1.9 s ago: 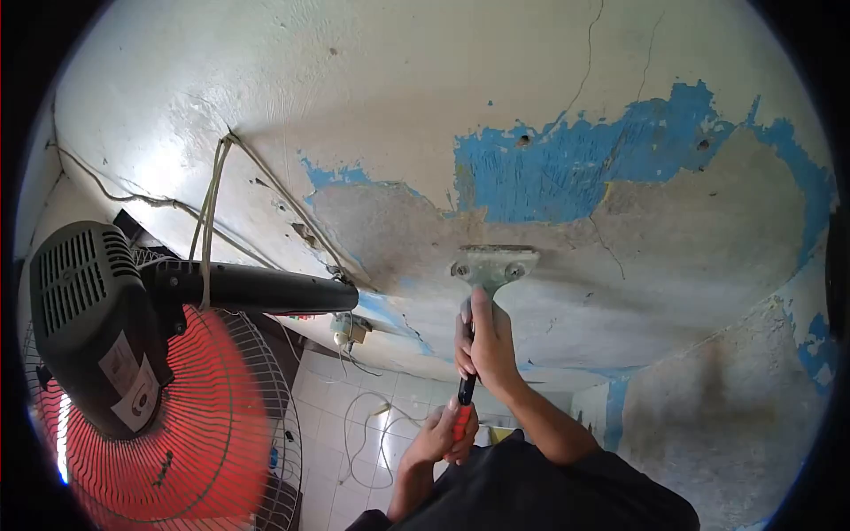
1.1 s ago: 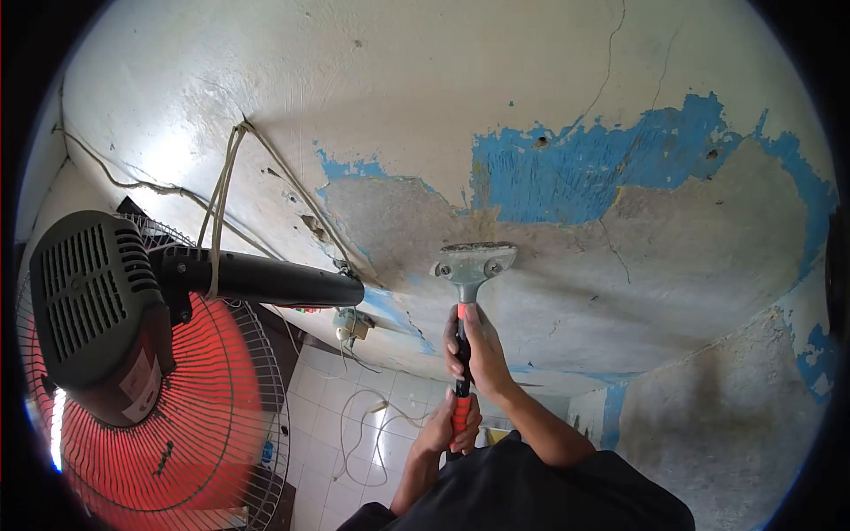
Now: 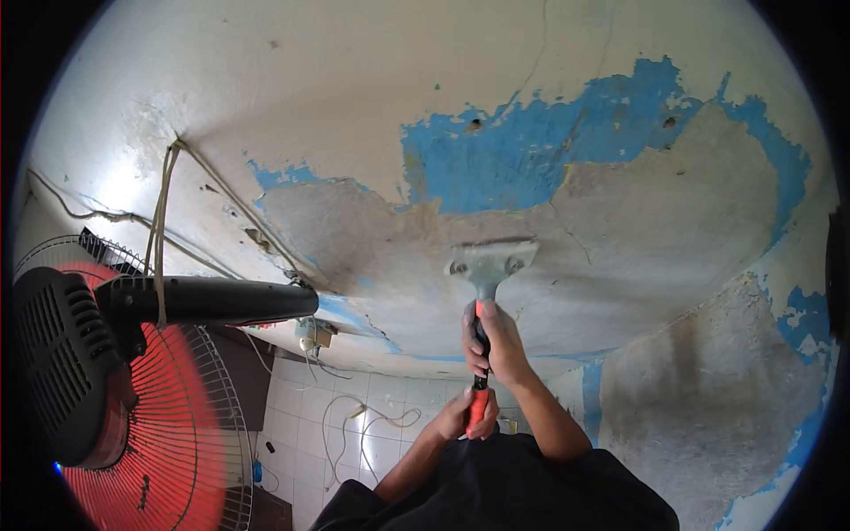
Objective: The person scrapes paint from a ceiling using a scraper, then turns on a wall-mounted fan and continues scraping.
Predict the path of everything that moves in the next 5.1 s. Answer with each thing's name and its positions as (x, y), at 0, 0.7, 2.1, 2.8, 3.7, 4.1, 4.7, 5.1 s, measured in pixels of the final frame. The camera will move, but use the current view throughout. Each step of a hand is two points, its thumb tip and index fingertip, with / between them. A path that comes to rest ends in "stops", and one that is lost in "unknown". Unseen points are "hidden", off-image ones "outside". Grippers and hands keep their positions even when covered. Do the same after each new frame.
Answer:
paint scraper with orange and black handle: (483, 307) (526, 307) (523, 292) (518, 282) (492, 294) (478, 269) (459, 282) (451, 277)
left hand: (468, 384)/(485, 415) (498, 388)/(510, 423) (490, 391)/(501, 435) (484, 385)/(499, 432) (461, 388)/(476, 431) (445, 374)/(467, 421) (431, 379)/(453, 426) (424, 381)/(445, 427)
right hand: (490, 302)/(468, 324) (535, 301)/(509, 320) (529, 290)/(503, 317) (520, 279)/(499, 312) (489, 292)/(473, 319) (471, 269)/(457, 303) (451, 283)/(439, 314) (444, 283)/(442, 327)

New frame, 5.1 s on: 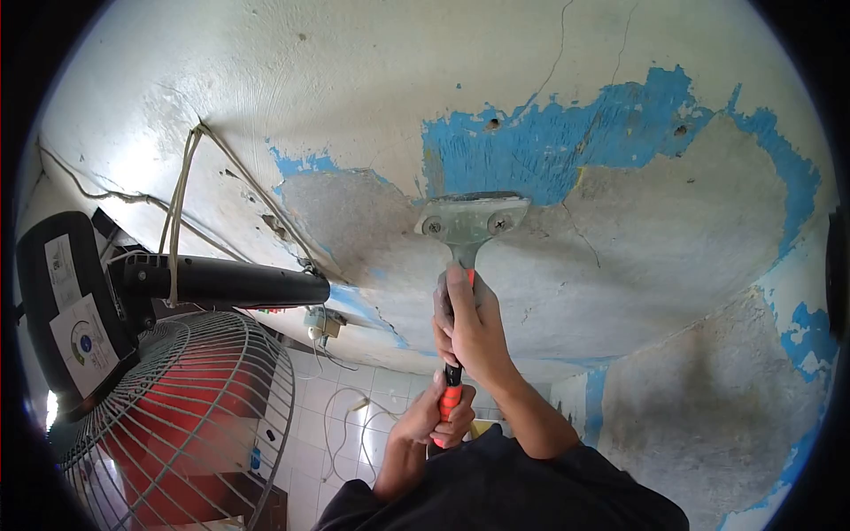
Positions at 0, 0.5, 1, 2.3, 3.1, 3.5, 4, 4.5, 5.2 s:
paint scraper with orange and black handle: (464, 271) (451, 291) (443, 285) (429, 289) (426, 268) (422, 287) (414, 262) (393, 273) (385, 268)
left hand: (431, 373)/(448, 420) (425, 379)/(440, 425) (415, 371)/(431, 418) (395, 364)/(405, 414) (385, 352)/(394, 404) (390, 367)/(400, 414) (377, 357)/(390, 407) (375, 357)/(387, 406) (371, 354)/(386, 405)
right hand: (456, 276)/(452, 319) (442, 288)/(441, 325) (435, 282)/(430, 318) (418, 282)/(412, 311) (413, 269)/(405, 300) (409, 278)/(406, 309) (400, 260)/(397, 295) (377, 271)/(383, 306) (365, 261)/(376, 305)

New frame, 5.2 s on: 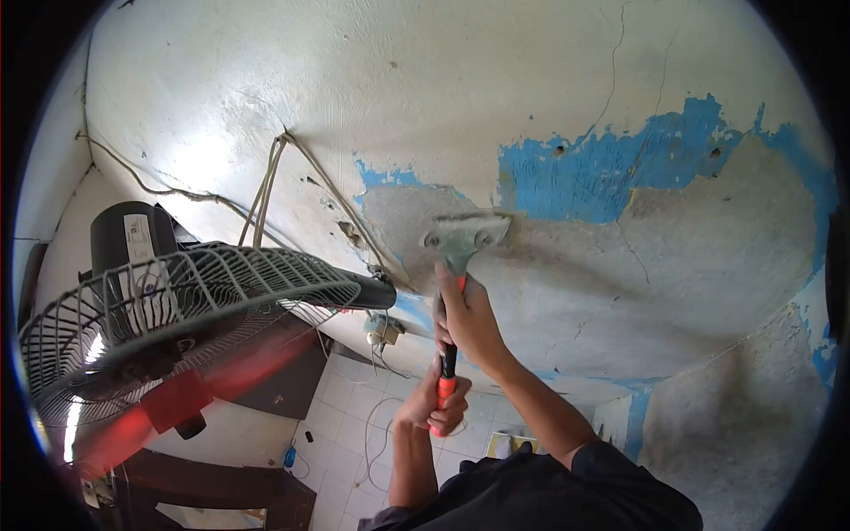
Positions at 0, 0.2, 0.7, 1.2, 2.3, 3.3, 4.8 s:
paint scraper with orange and black handle: (456, 276) (459, 273) (468, 270) (469, 279) (477, 272) (474, 252) (460, 240)
left hand: (434, 356)/(444, 405) (439, 351)/(448, 402) (460, 397)/(449, 364) (455, 396)/(448, 373) (471, 396)/(461, 371) (476, 386)/(462, 362) (461, 385)/(446, 359)
right hand: (441, 267)/(447, 309) (444, 268)/(451, 310) (455, 266)/(453, 295) (475, 265)/(450, 289) (472, 265)/(462, 297) (466, 243)/(466, 286) (457, 233)/(448, 273)

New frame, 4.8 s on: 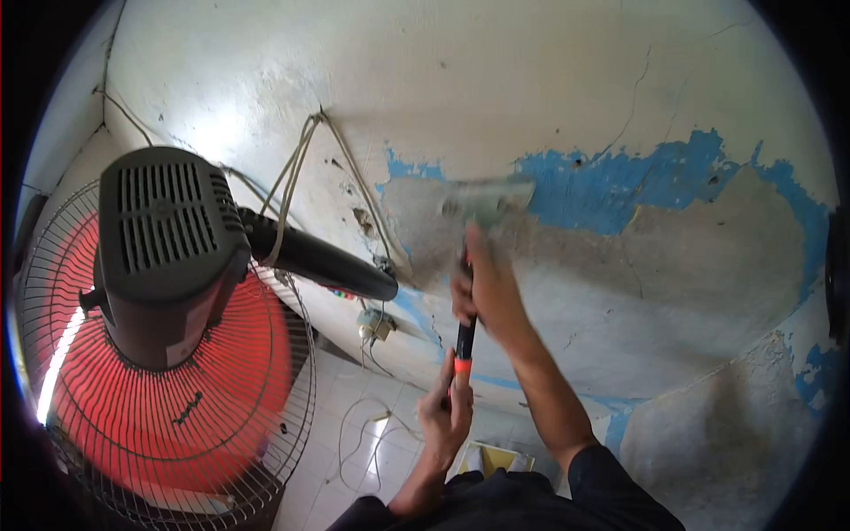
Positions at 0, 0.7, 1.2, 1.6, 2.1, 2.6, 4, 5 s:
paint scraper with orange and black handle: (475, 236) (477, 270) (465, 254) (462, 262) (461, 259) (457, 268) (423, 260) (544, 307)
left hand: (460, 378)/(446, 352) (451, 378)/(444, 354) (449, 370)/(445, 345) (441, 374)/(436, 350) (440, 370)/(432, 347) (434, 378)/(430, 355) (402, 366)/(399, 343) (497, 392)/(514, 419)
right hand: (478, 227)/(463, 265) (470, 292)/(452, 311) (460, 273)/(443, 298) (456, 284)/(441, 309) (453, 280)/(440, 304) (448, 289)/(440, 316) (411, 281)/(405, 304) (547, 317)/(522, 341)

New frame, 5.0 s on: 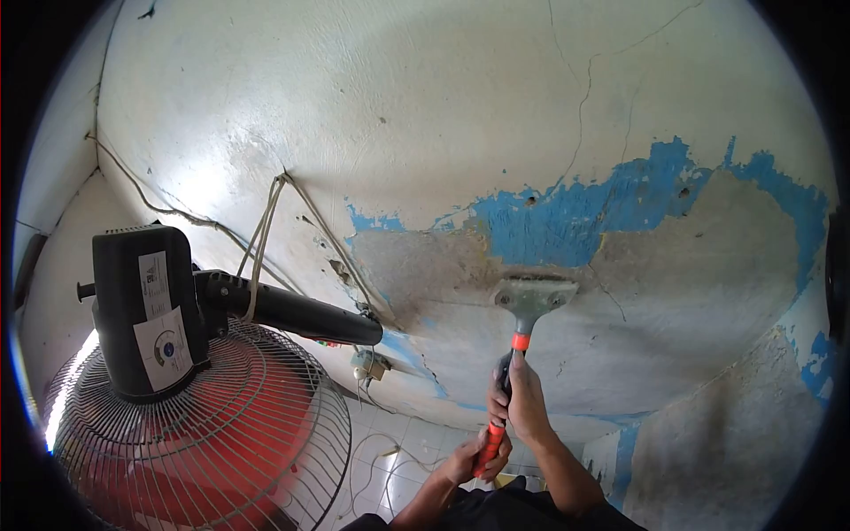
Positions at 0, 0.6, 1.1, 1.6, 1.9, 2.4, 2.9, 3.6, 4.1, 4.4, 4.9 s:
paint scraper with orange and black handle: (521, 342) (533, 332) (542, 335) (563, 346) (561, 350) (562, 340) (569, 345) (567, 351) (583, 343) (591, 341) (590, 337)
left hand: (480, 429)/(502, 453) (499, 421)/(518, 449) (523, 387)/(545, 387) (551, 357)/(574, 376) (548, 355)/(568, 386) (546, 345)/(564, 382) (558, 346)/(571, 385) (559, 347)/(570, 387) (574, 342)/(583, 383) stops
right hand: (521, 355)/(499, 380) (530, 346)/(513, 372) (512, 437)/(508, 426) (520, 449)/(522, 458) (515, 452)/(524, 462) (513, 450)/(521, 459) (515, 455)/(524, 466) (517, 453)/(522, 460) (528, 446)/(531, 453) (530, 449)/(536, 460) (531, 450)/(536, 459)

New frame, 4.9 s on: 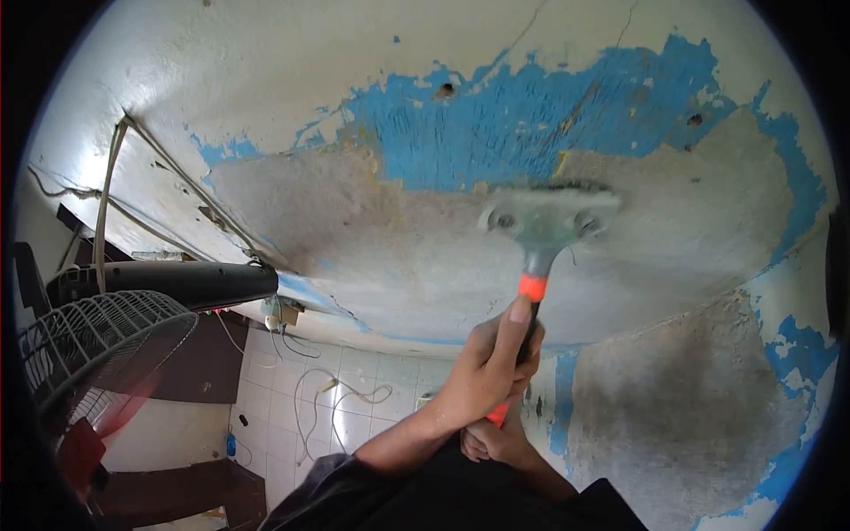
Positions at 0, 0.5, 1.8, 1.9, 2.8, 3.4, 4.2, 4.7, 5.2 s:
paint scraper with orange and black handle: (533, 287) (509, 293) (477, 284) (469, 291) (451, 295) (439, 295) (427, 286) (413, 281) (402, 287)
left hand: (517, 303)/(527, 355) (494, 308)/(510, 358) (455, 295)/(478, 347) (451, 304)/(470, 353) (429, 300)/(460, 342) (414, 303)/(449, 346) (398, 295)/(435, 340) (384, 291)/(418, 339) (378, 297)/(412, 340)
right hand: (465, 420)/(471, 431) (455, 423)/(465, 439) (429, 412)/(438, 427) (427, 414)/(436, 430) (457, 394)/(428, 418) (446, 401)/(422, 426) (424, 398)/(402, 424) (413, 393)/(391, 421) (405, 396)/(385, 421)

